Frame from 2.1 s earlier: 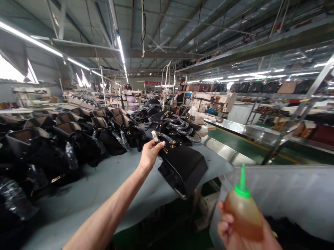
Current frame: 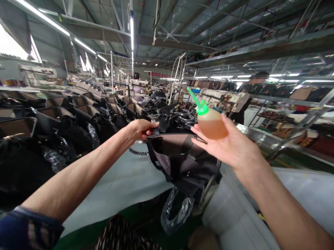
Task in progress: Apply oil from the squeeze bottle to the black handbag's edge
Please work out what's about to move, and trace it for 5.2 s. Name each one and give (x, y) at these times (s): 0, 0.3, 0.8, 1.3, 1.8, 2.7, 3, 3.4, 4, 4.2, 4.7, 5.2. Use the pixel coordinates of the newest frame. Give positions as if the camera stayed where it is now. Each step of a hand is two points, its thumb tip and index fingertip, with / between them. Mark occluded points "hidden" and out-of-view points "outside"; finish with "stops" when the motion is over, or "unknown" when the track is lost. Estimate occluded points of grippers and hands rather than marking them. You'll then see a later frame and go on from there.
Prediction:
black handbag with tan lining: (183, 163) (182, 157) (181, 156) (167, 157) (176, 154) (167, 154) (171, 154) (170, 157) (174, 157) (177, 157) (176, 158) (179, 160)
oil squeeze bottle with green nozzle: (211, 123) (204, 120) (198, 117) (198, 114) (195, 116) (194, 115) (196, 115) (193, 119) (196, 119) (200, 122) (199, 125) (204, 126)
right hand: (222, 114)/(208, 115) (212, 114)/(199, 118) (206, 112)/(196, 114) (204, 109)/(197, 111) (203, 110)/(196, 112) (202, 109)/(195, 112) (202, 109)/(198, 109) (194, 110)/(188, 111) (198, 112)/(192, 112) (202, 115)/(196, 114) (200, 119)/(196, 115) (207, 118)/(201, 116)

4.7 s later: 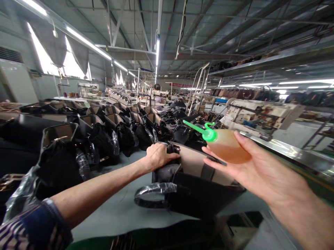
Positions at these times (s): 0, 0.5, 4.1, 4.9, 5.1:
black handbag with tan lining: (196, 182) (199, 185) outside stops
oil squeeze bottle with green nozzle: (228, 146) (235, 148) hidden (250, 202) (249, 202)
left hand: (179, 155)/(166, 155) (173, 157)/(175, 154) (181, 198)/(175, 203) stops
right hand: (229, 137)/(223, 132) (240, 138)/(231, 134) unknown

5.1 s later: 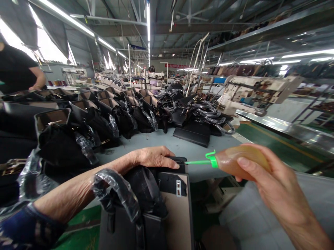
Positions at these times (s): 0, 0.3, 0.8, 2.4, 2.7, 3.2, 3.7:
black handbag with tan lining: (149, 208) (149, 210) (148, 210) (151, 214) (152, 217) stops
oil squeeze bottle with green nozzle: (241, 162) (240, 161) (236, 161) (233, 175) (234, 182) (232, 177) (234, 165)
right hand: (237, 156)/(239, 148) (236, 153)/(238, 151) (234, 152)/(236, 154) (229, 166)/(224, 166) (229, 172)/(226, 169) (228, 167)/(225, 165) (231, 159)/(230, 157)

